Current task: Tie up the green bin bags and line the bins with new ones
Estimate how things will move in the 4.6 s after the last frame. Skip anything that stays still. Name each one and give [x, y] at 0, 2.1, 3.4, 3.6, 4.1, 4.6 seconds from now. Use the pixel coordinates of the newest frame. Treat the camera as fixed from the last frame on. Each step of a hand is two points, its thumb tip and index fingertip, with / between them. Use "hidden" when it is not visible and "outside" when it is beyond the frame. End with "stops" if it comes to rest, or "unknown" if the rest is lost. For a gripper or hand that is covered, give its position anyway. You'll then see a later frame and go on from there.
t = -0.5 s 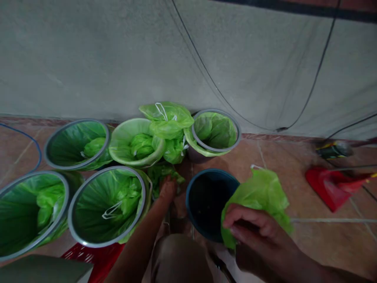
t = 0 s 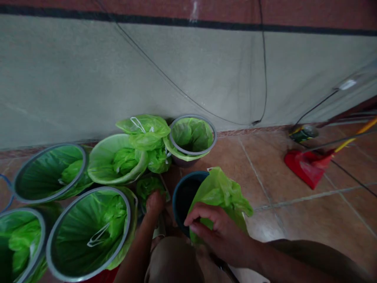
green drawstring bin bag: [219, 200] [225, 219] [243, 228] [230, 220] [204, 216] [211, 209]
left hand: [164, 193]/[162, 192] [171, 207]/[175, 191] [222, 200]/[227, 198] [210, 193]/[210, 191] [112, 195]/[108, 198] [47, 198]/[45, 203]
right hand: [191, 224]/[185, 229] [286, 170]/[267, 169] [234, 210]/[216, 192] [236, 201]/[219, 191] [267, 180]/[253, 173] [291, 215]/[277, 204]

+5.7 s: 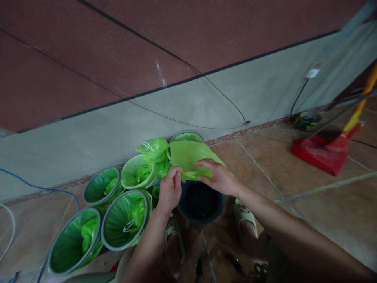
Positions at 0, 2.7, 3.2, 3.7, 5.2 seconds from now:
green drawstring bin bag: [191, 157] [224, 166] [221, 167] [217, 166] [173, 182]
left hand: [179, 173]/[183, 173] [183, 175]/[181, 171] [175, 172]/[175, 172] [155, 166]/[155, 167] [133, 163]/[134, 163]
right hand: [200, 176]/[195, 168] [260, 139]/[263, 140] unknown

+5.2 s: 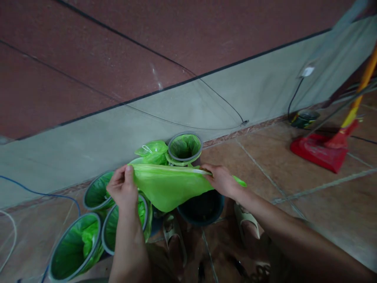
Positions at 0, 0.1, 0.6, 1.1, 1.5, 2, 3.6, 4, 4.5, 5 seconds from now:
green drawstring bin bag: [171, 185] [170, 184] [187, 176] [184, 174] [182, 168] [181, 174] [190, 197] [184, 196] [178, 192] [188, 179]
left hand: [130, 167]/[131, 167] [125, 169]/[121, 166] [189, 181]/[194, 170] [166, 177]/[171, 173] [165, 175]/[170, 171] [159, 178]/[168, 172] [183, 187]/[182, 183] [162, 190]/[163, 180] [143, 192]/[145, 183] [151, 176]/[150, 173]
right hand: [204, 175]/[199, 171] [204, 174]/[198, 172] [200, 180]/[194, 180] [218, 166]/[212, 160] [214, 163]/[212, 163] [206, 195]/[203, 192] [187, 266]/[173, 250] [207, 169]/[205, 167] unknown

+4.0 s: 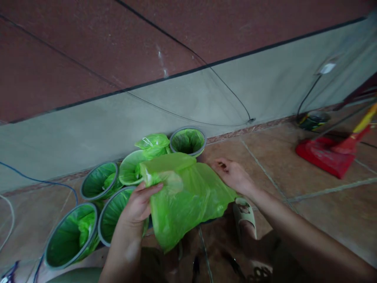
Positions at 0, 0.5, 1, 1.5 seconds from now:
green drawstring bin bag: [186, 195] [180, 190] [191, 177] [190, 179]
left hand: [163, 187]/[164, 176] [142, 188]/[144, 178] [151, 171]/[150, 168] [135, 171]/[135, 161]

